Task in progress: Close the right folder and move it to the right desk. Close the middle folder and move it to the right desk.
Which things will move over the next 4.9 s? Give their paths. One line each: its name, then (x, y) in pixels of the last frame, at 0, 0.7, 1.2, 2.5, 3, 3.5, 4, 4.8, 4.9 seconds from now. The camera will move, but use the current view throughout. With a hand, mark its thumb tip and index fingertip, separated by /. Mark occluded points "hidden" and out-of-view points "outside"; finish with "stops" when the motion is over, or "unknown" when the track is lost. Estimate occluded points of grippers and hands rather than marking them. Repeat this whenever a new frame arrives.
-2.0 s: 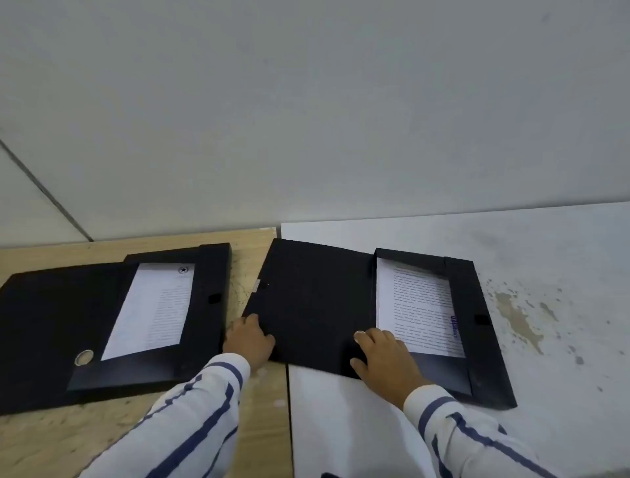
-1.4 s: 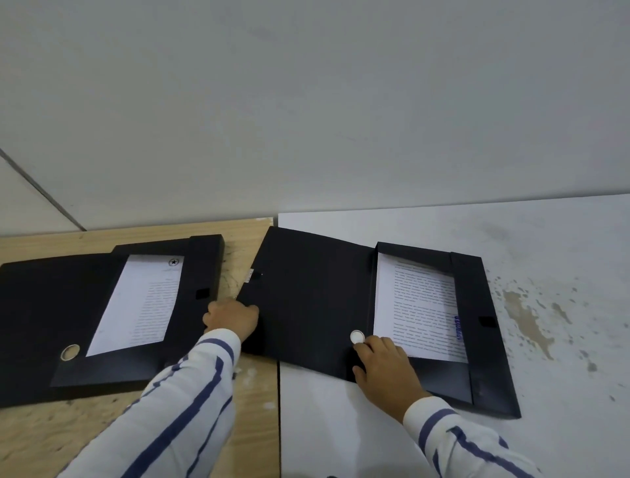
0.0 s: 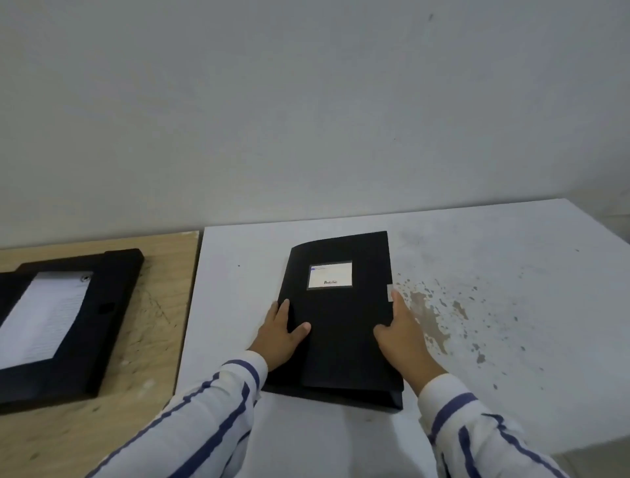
black box folder: (340, 317) (340, 328) (337, 327) (379, 265) (381, 251) stops
left hand: (310, 322)/(287, 298) (312, 333)/(292, 303) (294, 330)/(282, 328) (362, 266)/(348, 270) (345, 275)/(326, 266) (209, 326)/(194, 309) outside outside outside
right hand: (374, 322)/(386, 289) (362, 339)/(388, 316) (372, 347)/(385, 338) (421, 263)/(427, 258) (377, 278)/(372, 262) (251, 323)/(251, 303) (52, 422)/(57, 392) outside outside

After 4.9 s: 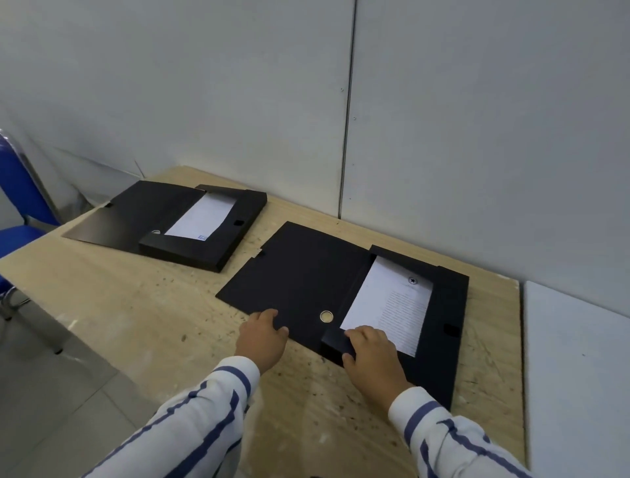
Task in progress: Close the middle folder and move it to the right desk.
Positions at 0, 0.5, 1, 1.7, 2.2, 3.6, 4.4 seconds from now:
black box folder: (356, 304) (362, 311) (365, 313) (389, 317) (408, 314) (397, 327) (465, 341)
left hand: (285, 325)/(275, 311) (243, 294)/(239, 283) (238, 281)/(231, 283) (299, 240)/(309, 244) (359, 311)/(357, 287) (359, 328)/(341, 310) (431, 348)/(414, 327)
right hand: (344, 347)/(345, 326) (311, 333)/(324, 319) (317, 334)/(326, 320) (329, 326)/(343, 310) (428, 344)/(418, 340) (434, 375)/(440, 371) (526, 409)/(533, 404)

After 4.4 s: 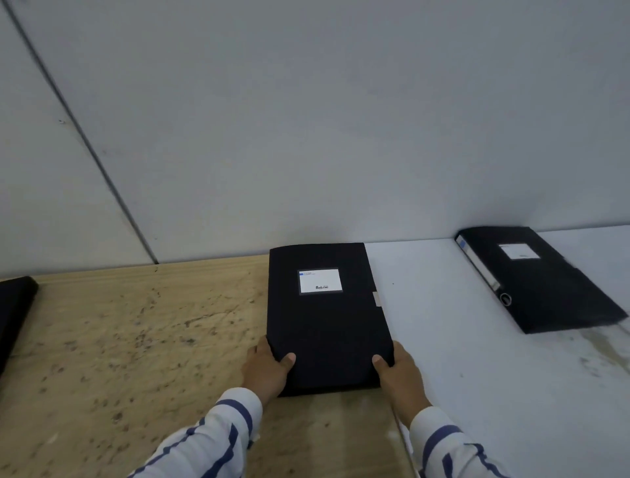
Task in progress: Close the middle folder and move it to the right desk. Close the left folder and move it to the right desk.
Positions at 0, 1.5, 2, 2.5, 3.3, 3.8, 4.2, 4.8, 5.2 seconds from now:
black box folder: (326, 317) (411, 291) (418, 287) (420, 275) (420, 275) hidden hidden hidden hidden
black box folder: (13, 310) (13, 310) (13, 310) (13, 310) (13, 310) (13, 310) (13, 310) (61, 365) (86, 364)
left hand: (293, 351)/(275, 338) (420, 305)/(393, 300) (416, 312)/(384, 294) (353, 325)/(331, 306) outside outside outside outside outside
right hand: (375, 355)/(378, 346) (482, 311)/(491, 304) (458, 312)/(466, 294) (372, 331)/(369, 311) outside/(70, 456) outside outside outside outside

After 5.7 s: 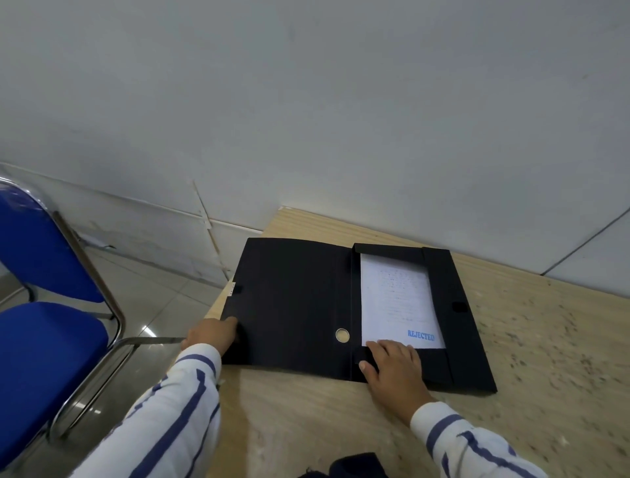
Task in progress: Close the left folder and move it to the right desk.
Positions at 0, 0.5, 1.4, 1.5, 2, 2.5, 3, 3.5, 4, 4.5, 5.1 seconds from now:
black box folder: (356, 311) (358, 309) (355, 310) (357, 309) (378, 308) (385, 304) (398, 311) (399, 310) (391, 316) (391, 320) (398, 323)
left hand: (234, 323)/(225, 337) (264, 303)/(261, 318) (241, 323)/(221, 340) (245, 321)/(229, 338) (286, 302)/(286, 319) (314, 277)/(311, 273) (455, 269)/(431, 256) (420, 330)/(389, 300) (415, 340)/(370, 295) (403, 337)/(372, 302) (397, 339)/(374, 324)
right hand: (362, 357)/(365, 340) (363, 357)/(366, 340) (364, 358)/(366, 342) (363, 358)/(366, 342) (365, 357)/(368, 341) (381, 355)/(387, 333) (466, 333)/(458, 326) (505, 324)/(492, 307) (474, 350)/(485, 326) (465, 350)/(479, 321) (477, 378)/(482, 360)

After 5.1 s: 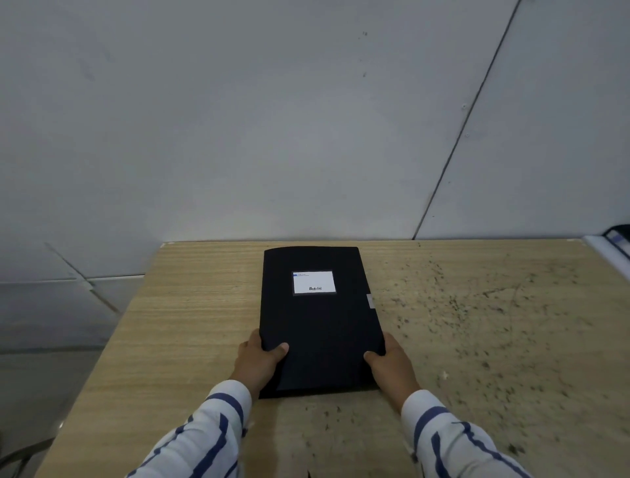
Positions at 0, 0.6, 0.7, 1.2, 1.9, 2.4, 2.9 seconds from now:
black box folder: (318, 320) (425, 334) (467, 341) (602, 345) (614, 287) (609, 285) (617, 282)
left hand: (289, 343)/(273, 334) (395, 361)/(374, 344) (435, 369)/(411, 352) (571, 364)/(536, 347) (592, 303)/(551, 295) (588, 302)/(552, 294) (595, 300)/(547, 286)
right hand: (366, 351)/(370, 333) (490, 375)/(483, 347) (537, 382)/(527, 355) outside outside outside outside

